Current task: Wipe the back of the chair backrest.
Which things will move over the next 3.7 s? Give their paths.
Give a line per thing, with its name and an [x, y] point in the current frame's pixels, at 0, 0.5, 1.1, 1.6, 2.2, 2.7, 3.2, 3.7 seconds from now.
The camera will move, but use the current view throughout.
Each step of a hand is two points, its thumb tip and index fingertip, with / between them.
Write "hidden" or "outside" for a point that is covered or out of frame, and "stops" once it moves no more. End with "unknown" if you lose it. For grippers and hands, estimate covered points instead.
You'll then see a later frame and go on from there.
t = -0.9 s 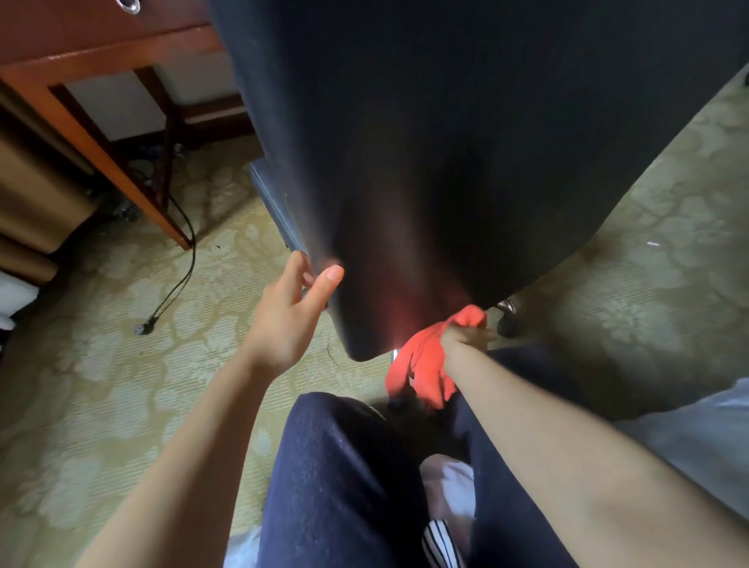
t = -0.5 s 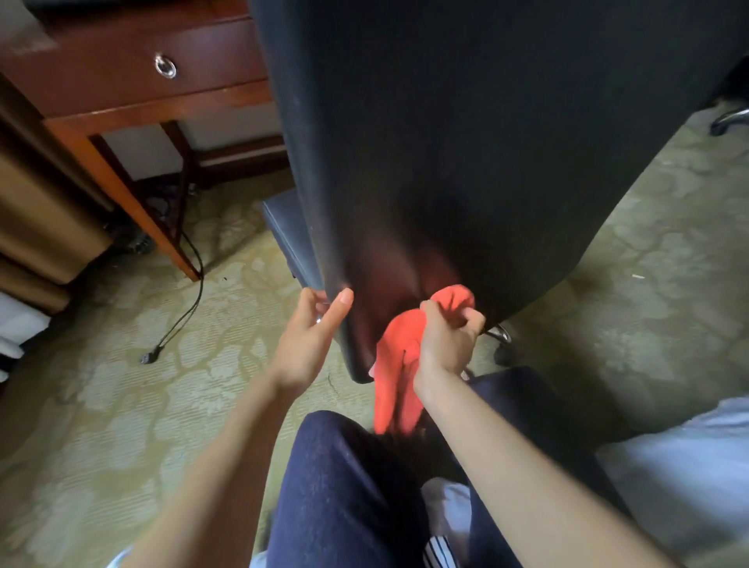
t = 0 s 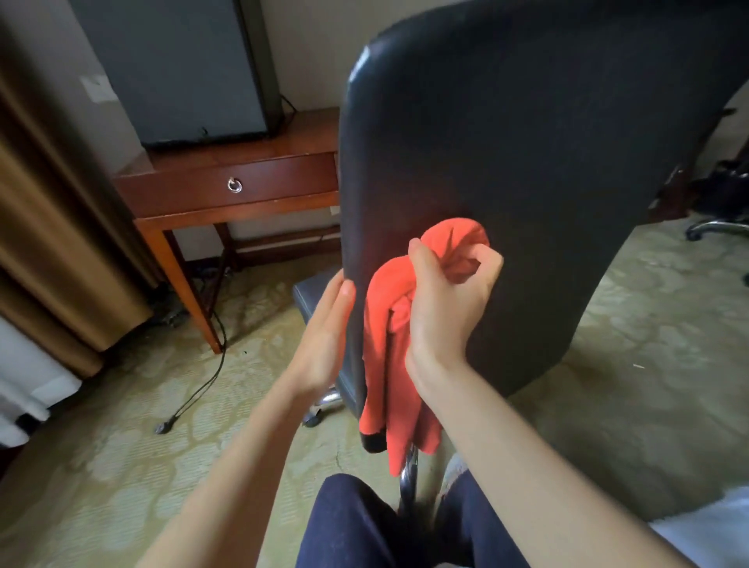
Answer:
red cleaning cloth: [398, 328] [477, 219] [658, 192] outside [540, 248] [279, 283] [162, 260] [258, 126]
black swivel office chair: [503, 258] [503, 258] [487, 268] [521, 302] [499, 311] stops
left hand: [354, 274]/[367, 261] outside/[460, 15] outside/[476, 68] outside [527, 198]/[511, 170] [248, 271]/[261, 249] [140, 248]/[155, 225] [262, 122]/[269, 136]
right hand: [417, 237]/[454, 246] outside outside outside [582, 79]/outside [291, 277]/[290, 239] [165, 247]/[170, 237] [231, 77]/[269, 126]

